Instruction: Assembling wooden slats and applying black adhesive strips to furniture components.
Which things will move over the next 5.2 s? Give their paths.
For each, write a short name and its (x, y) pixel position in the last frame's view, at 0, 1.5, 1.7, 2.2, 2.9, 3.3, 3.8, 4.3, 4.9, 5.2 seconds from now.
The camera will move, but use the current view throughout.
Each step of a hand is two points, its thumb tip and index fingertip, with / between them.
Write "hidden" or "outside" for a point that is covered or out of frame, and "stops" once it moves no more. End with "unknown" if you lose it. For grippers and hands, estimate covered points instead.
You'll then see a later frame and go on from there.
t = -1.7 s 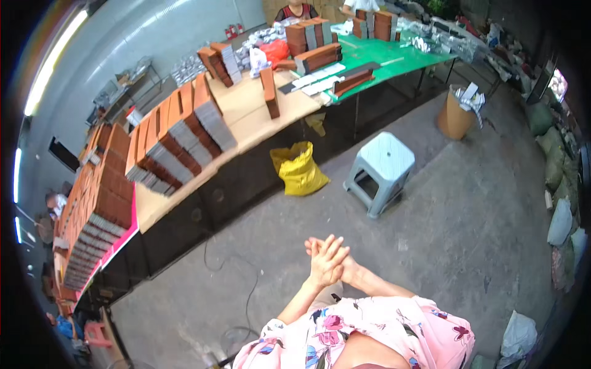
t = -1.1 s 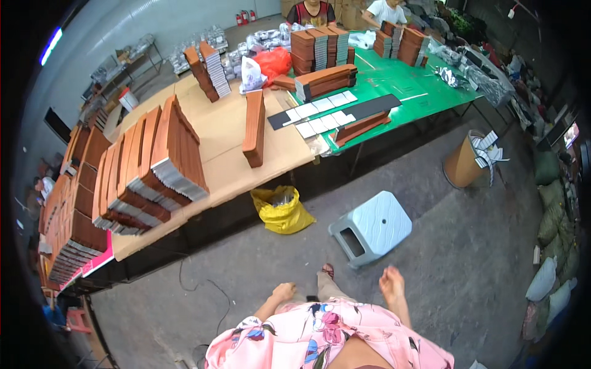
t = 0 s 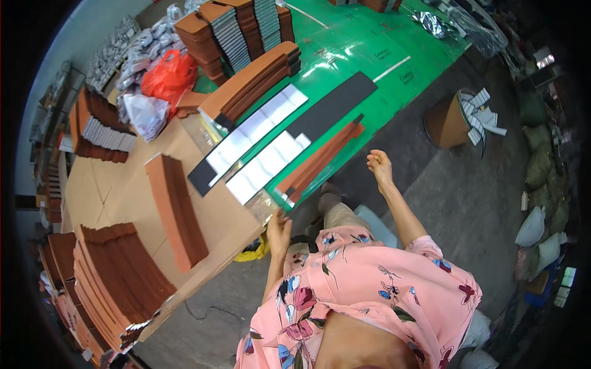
left hand: (289, 222)/(281, 210) (195, 111)/(189, 108) (198, 113)/(191, 111) (199, 116)/(195, 120) (203, 116)/(198, 117) (202, 115)/(194, 117) (197, 119)/(204, 124) (196, 119)/(203, 122) (188, 129)/(203, 136) (192, 127)/(206, 136)
right hand: (370, 163)/(371, 155) (296, 37)/(293, 33) (294, 40)/(292, 35) (292, 43)/(289, 38) (294, 44)/(292, 40) (294, 43)/(293, 40) (289, 39)/(287, 40) (291, 41)/(288, 45) (292, 39)/(293, 48) (295, 40)/(293, 50)

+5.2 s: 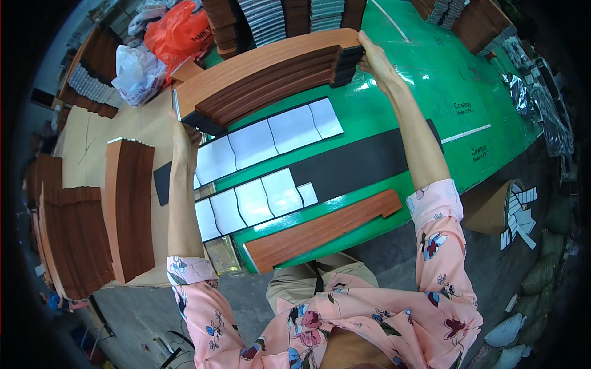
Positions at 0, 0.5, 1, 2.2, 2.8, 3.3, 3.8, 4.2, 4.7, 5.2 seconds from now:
notched wooden slat: (323, 229) (323, 229) (323, 229) (323, 229) (323, 229) (323, 229) (312, 225) (312, 222) (310, 229) (302, 234)
left hand: (169, 110)/(187, 127) (177, 115)/(201, 115) (180, 111)/(205, 118) (180, 109)/(201, 121) (177, 115)/(197, 111) (240, 268)/(232, 257) (257, 256)/(251, 247) (251, 244)/(241, 234) (264, 250)/(246, 240) (260, 248)/(248, 241)
right hand: (362, 32)/(354, 47) (377, 42)/(364, 58) (371, 48)/(367, 60) unknown

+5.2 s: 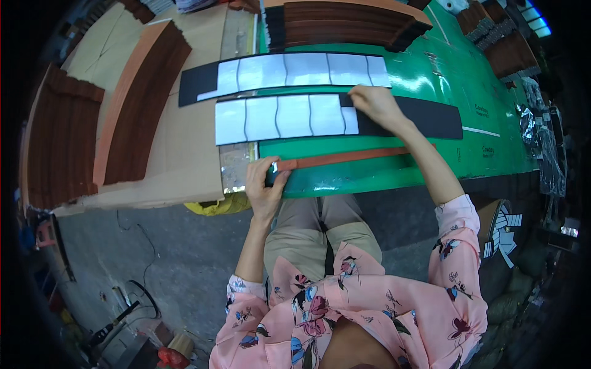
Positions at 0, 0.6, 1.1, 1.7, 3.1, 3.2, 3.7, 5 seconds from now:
notched wooden slat: (344, 158) (362, 161) (356, 160) (352, 160) (314, 155) (314, 155) (314, 155) (361, 154)
short black adhesive strip: (346, 100) (300, 160) (295, 162) (293, 163) (287, 173) (287, 173) (287, 173) (252, 169)
black adhesive strip: hidden hidden hidden hidden (216, 83) (216, 84) (213, 76) (423, 149)
left hand: (285, 171)/(275, 158) (291, 169)/(282, 155) (295, 171)/(286, 157) (294, 171)/(284, 157) (205, 111)/(200, 101) (205, 111)/(200, 100) (208, 110)/(203, 100) (413, 155)/(412, 146)
right hand: (357, 100)/(355, 95) (303, 166)/(299, 152) (300, 169)/(293, 158) (300, 169)/(290, 158) (220, 88)/(217, 85) (221, 88)/(217, 85) (224, 71)/(225, 70) (431, 153)/(431, 143)

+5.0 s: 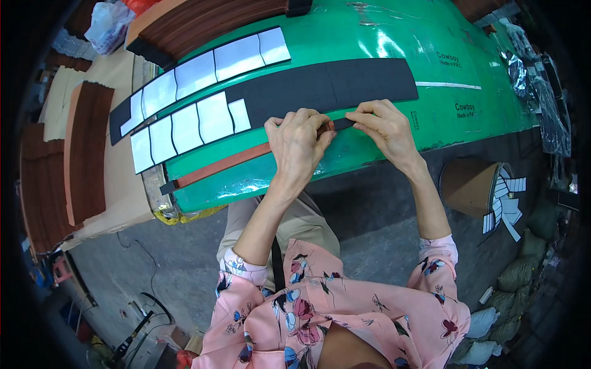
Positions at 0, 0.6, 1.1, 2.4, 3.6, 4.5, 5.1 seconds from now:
notched wooden slat: (259, 150) (259, 151) (259, 151) (258, 151) (251, 151) outside outside
short black adhesive strip: (169, 187) (167, 189) (167, 189) (167, 185) (189, 171) (138, 48) hidden
black adhesive strip: (343, 124) (339, 125) (336, 125) (343, 121) (348, 121) outside hidden
left hand: (331, 135)/(326, 123) (332, 135)/(325, 122) (331, 135)/(325, 122) (332, 128)/(325, 121) (303, 152)/(301, 129) (121, 55)/(114, 44) (103, 116)/(87, 105)
right hand: (358, 127)/(352, 114) (356, 128)/(348, 116) (356, 127)/(347, 116) (355, 125)/(355, 110) (364, 115)/(359, 102) outside outside

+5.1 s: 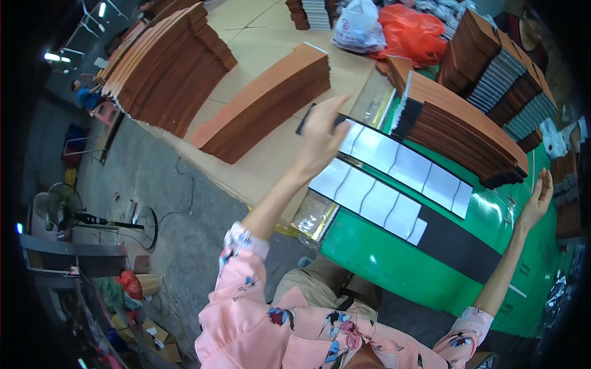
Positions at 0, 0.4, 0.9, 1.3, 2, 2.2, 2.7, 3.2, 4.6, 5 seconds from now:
stack of plain wooden slats: (265, 103) (265, 103) (265, 109) (292, 107) (277, 112) (278, 114) (261, 143) (262, 158) (404, 255) (410, 267)
notched wooden slat: hidden hidden hidden hidden hidden hidden hidden hidden (405, 249) (413, 260)
left hand: (342, 124)/(338, 95) (200, 171)/(209, 167) (215, 161)/(225, 158) (283, 188)/(293, 181) (228, 84)/(242, 90) (223, 84)/(236, 91) (184, 137)/(205, 142) (183, 152)/(200, 151) (313, 215)/(323, 209) (340, 253)/(348, 194)
right hand: (539, 178)/(544, 169) (344, 90)/(342, 85) (317, 71)/(312, 79) (305, 80)/(301, 88) (334, 160)/(325, 162) (325, 160)/(324, 159) (337, 152)/(328, 155) (351, 179)/(338, 172) (489, 300)/(476, 276) (464, 315)/(481, 284)

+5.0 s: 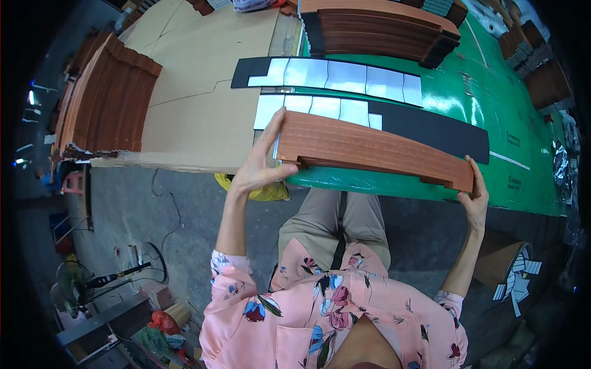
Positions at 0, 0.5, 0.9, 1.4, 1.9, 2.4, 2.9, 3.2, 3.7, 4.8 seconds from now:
notched wooden slat: (374, 148) (380, 149) (384, 158) (380, 160) (391, 153) (381, 158) (371, 163) (363, 163) (369, 163) (399, 163)
short black adhesive strip: hidden hidden hidden hidden hidden hidden (375, 110) (376, 113) (380, 106) (297, 142)
left hand: (294, 163)/(281, 112) (291, 142)/(280, 127) (287, 162)/(276, 134) (292, 183)/(272, 152) (287, 158)/(276, 135) (279, 154)/(271, 131) (300, 170)/(284, 144) (308, 171)/(291, 147) (307, 168)/(293, 145) (299, 152)/(295, 132)
right hand: (464, 193)/(469, 159) (487, 174)/(477, 159) (487, 181)/(484, 154) (461, 194)/(471, 173) (484, 189)/(489, 167) (487, 174)/(484, 163) (386, 121)/(387, 112) (383, 119)/(385, 112) (388, 107)/(387, 105) (311, 151)/(303, 134)

